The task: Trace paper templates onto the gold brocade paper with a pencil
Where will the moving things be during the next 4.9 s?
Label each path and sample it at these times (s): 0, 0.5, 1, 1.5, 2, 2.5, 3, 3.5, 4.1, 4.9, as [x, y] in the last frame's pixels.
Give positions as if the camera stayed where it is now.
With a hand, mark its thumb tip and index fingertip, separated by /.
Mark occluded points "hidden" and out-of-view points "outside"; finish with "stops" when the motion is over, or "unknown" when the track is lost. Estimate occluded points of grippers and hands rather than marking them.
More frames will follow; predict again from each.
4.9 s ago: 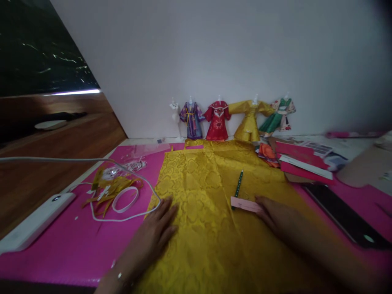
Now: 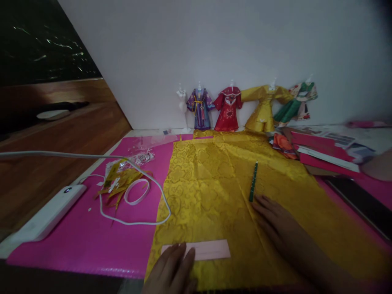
left hand: [188, 275]/[191, 253] [195, 281]/[195, 255] [202, 293]/[195, 255] outside/[205, 260] outside/[205, 257] outside/[205, 257] outside/[209, 260] outside/[210, 259] outside/[209, 259] [203, 286]/[203, 253]
right hand: [259, 219]/[251, 206] [264, 228]/[253, 217] [250, 257]/[234, 238] [249, 256]/[234, 238] [248, 255]/[234, 235] [247, 254]/[233, 237] [234, 269]/[226, 258] [245, 264]/[230, 253] [259, 254]/[244, 244] [224, 225]/[214, 213]

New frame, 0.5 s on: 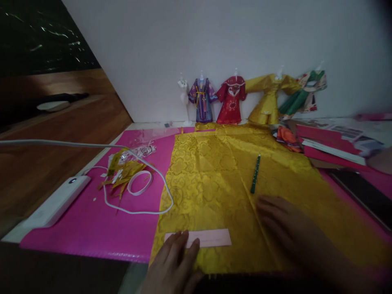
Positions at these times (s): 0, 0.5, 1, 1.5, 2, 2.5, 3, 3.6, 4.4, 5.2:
left hand: [197, 265]/[197, 242] [203, 277]/[196, 242] [210, 293]/[207, 247] [210, 287]/[206, 244] [210, 287]/[206, 245] [212, 282]/[210, 247] [215, 287]/[211, 246] [213, 286]/[210, 246] [204, 270]/[204, 241] outside/[202, 250]
right hand: [265, 218]/[253, 208] [250, 244]/[235, 227] [249, 244]/[235, 227] [248, 242]/[234, 224] [247, 242]/[234, 226] [234, 255]/[226, 245] [245, 251]/[231, 241] [259, 242]/[244, 232] [225, 215]/[215, 204] [227, 214]/[217, 203]

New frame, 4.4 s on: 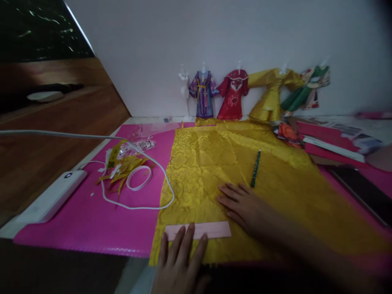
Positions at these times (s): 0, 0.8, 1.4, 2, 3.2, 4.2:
pink paper template strip: [198, 230] [200, 240] [196, 236] [196, 233] [198, 232] [197, 229]
left hand: [205, 264]/[205, 236] [214, 292]/[203, 244] [204, 275]/[200, 242] [203, 267]/[200, 238] [208, 267]/[204, 236] [213, 263]/[203, 233]
right hand: [226, 211]/[216, 199] [228, 210]/[217, 199] [233, 201]/[221, 191] [251, 227]/[236, 215] [236, 246]/[221, 240] [237, 246]/[222, 239]

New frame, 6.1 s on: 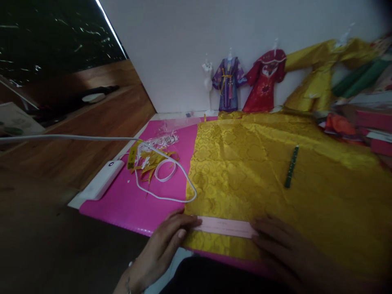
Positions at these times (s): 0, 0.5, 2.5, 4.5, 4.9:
dark green pen: [292, 166] [292, 166] [292, 166] [251, 198] [210, 186]
left hand: [185, 231]/[199, 222] [208, 249]/[215, 228] unknown

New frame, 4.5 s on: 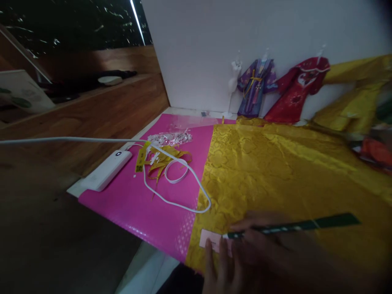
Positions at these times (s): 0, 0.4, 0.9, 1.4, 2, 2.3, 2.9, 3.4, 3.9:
dark green pen: [288, 228] [231, 199] [231, 201] [231, 202] [237, 204] [242, 205] [255, 207] [269, 210] [277, 212]
left hand: [250, 271]/[248, 254] [252, 264]/[248, 247] [250, 262]/[246, 244] [250, 262]/[246, 244] [252, 268]/[252, 249] [251, 270]/[256, 255] [251, 274]/[259, 257] [249, 272]/[257, 256] [246, 273]/[259, 258]
right hand: [243, 233]/[232, 235] [211, 223]/[217, 220] [208, 221]/[213, 223] [209, 224]/[213, 225] [218, 225]/[221, 226] [223, 225]/[227, 227] [238, 231]/[243, 231] [253, 236]/[256, 235] [260, 237]/[263, 235]

